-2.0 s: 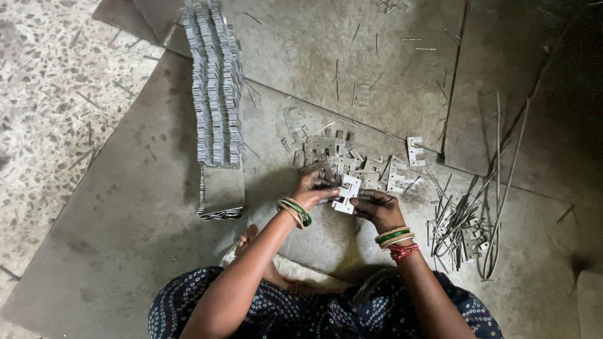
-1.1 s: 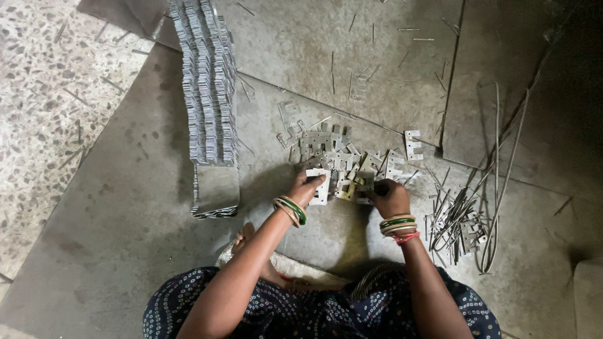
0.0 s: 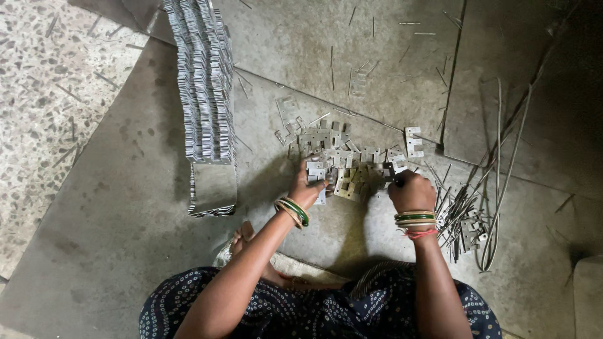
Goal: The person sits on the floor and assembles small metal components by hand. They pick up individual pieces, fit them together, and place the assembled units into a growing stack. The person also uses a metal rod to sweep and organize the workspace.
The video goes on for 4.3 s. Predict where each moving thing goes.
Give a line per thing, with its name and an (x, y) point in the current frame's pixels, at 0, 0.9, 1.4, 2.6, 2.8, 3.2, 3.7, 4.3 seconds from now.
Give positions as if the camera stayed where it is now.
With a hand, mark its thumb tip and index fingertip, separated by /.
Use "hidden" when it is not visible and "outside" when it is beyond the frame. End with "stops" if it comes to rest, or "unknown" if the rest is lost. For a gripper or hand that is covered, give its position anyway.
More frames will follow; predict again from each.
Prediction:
left hand: (334, 177)/(321, 152) (322, 162)/(323, 161) (316, 159)/(317, 152) (299, 146)/(302, 145) (293, 145)/(297, 144) (305, 148)/(315, 153) (320, 159)/(322, 157) (315, 155)/(325, 165)
right hand: (389, 182)/(392, 178) (365, 185)/(365, 170) (358, 187)/(358, 181) (366, 199)/(361, 189) (384, 187)/(381, 182) (398, 172)/(401, 169) (382, 171)/(395, 168) (386, 170)/(382, 147)

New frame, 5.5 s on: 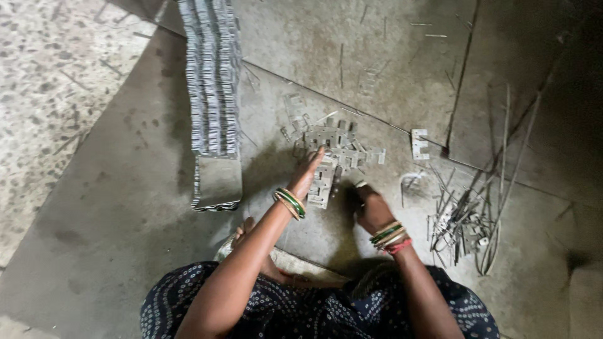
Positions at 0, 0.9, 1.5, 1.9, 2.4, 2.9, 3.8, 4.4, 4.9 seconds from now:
bunch of metal E-shaped plates: (321, 183) (305, 161) (295, 169) (303, 184) (318, 184) (317, 182) (321, 189) (321, 184) (321, 180)
left hand: (321, 148)/(328, 151) (292, 125)/(301, 125) (259, 133)/(284, 134) (272, 149)/(296, 148) (295, 148)/(311, 151) (292, 148)/(307, 149) (303, 146)/(319, 146) stops
right hand: (358, 197)/(353, 184) (413, 141)/(419, 143) (337, 173)/(318, 144) (342, 184)/(339, 168) (339, 189)/(345, 171) (369, 201)/(361, 185) (357, 181)/(355, 168) (363, 173)/(367, 166) (348, 152)/(331, 136)

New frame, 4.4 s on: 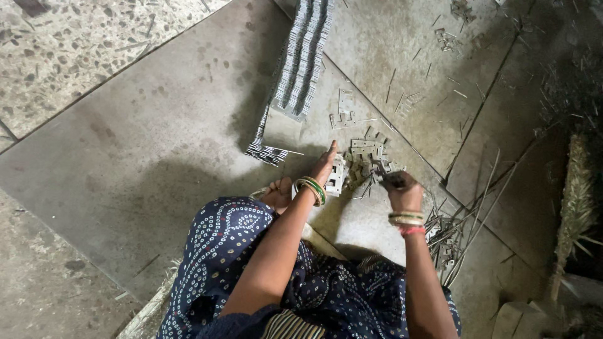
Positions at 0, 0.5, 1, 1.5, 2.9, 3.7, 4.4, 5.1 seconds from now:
left hand: (336, 135)/(337, 143) (338, 135)/(341, 141) (331, 128)/(344, 143) (331, 128)/(333, 138) (351, 145)/(351, 152) (344, 137)/(343, 143) (339, 137)/(339, 148) (345, 141)/(342, 147)
right hand: (379, 176)/(383, 172) (370, 156)/(360, 138) (357, 164)/(362, 152) (366, 167)/(369, 155) (372, 166)/(362, 152) (355, 175)/(366, 176) (386, 202)/(396, 196) (416, 219)/(421, 216)

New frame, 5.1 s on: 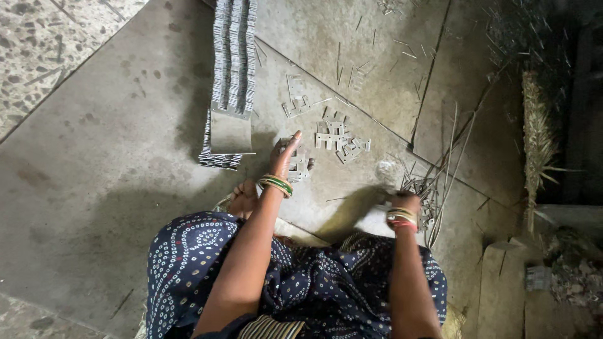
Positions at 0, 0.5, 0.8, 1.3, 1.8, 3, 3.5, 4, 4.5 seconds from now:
right hand: (389, 188)/(393, 184) (347, 163)/(351, 157) (343, 182)/(345, 182) (331, 140)/(323, 127) (329, 132)/(333, 115) (329, 117)/(326, 104) (347, 140)/(356, 140) (353, 145)/(359, 144) (353, 149)/(361, 142)

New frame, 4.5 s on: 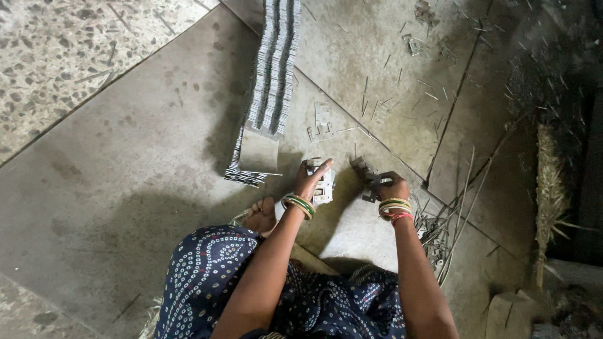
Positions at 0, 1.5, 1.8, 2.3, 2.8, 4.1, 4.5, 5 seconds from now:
bunch of metal E-shaped plates: (321, 182) (324, 180) (327, 182) (322, 185) (319, 183) (317, 177) (320, 173) (311, 170)
left hand: (331, 161)/(323, 159) (335, 159)/(327, 151) (334, 159)/(329, 151) (335, 164)/(327, 158) (333, 162)/(325, 149) (328, 152)/(315, 146) (326, 152)/(319, 144) (317, 156)/(310, 149)
right hand: (368, 180)/(377, 173) (372, 166)/(368, 158) (374, 172)/(378, 156) (364, 177)/(368, 173) (342, 194)/(352, 193) (334, 179)/(339, 177) (346, 151)/(348, 147) (332, 131)/(347, 108)

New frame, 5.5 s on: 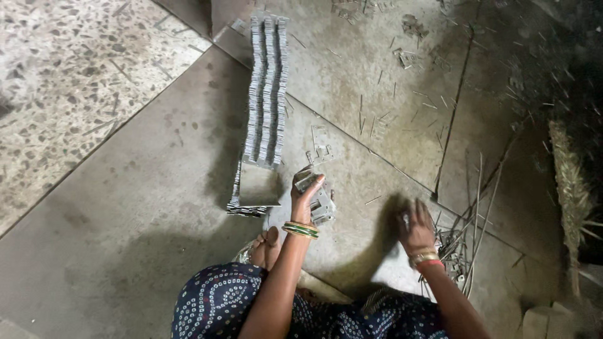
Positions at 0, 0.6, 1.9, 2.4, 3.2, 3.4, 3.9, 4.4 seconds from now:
bunch of metal E-shaped plates: (316, 196) (315, 196) (316, 198) (318, 198) (320, 198) (323, 198) (326, 196) (327, 155)
grey E-shaped metal plate: hidden hidden hidden hidden (361, 188) (338, 195) hidden hidden
left hand: (321, 178)/(313, 172) (316, 178)/(311, 174) (315, 171)/(315, 169) (317, 170)/(318, 168) (315, 167)/(318, 170) (321, 168)/(324, 171) (334, 183)/(327, 172) (340, 183)/(328, 135)
right hand: (396, 212)/(410, 191) (307, 188)/(313, 157) (342, 202)/(347, 205) (357, 202)/(350, 195) (363, 196)/(364, 187) (354, 197)/(350, 192) (354, 216)/(354, 208) (340, 203)/(344, 189)

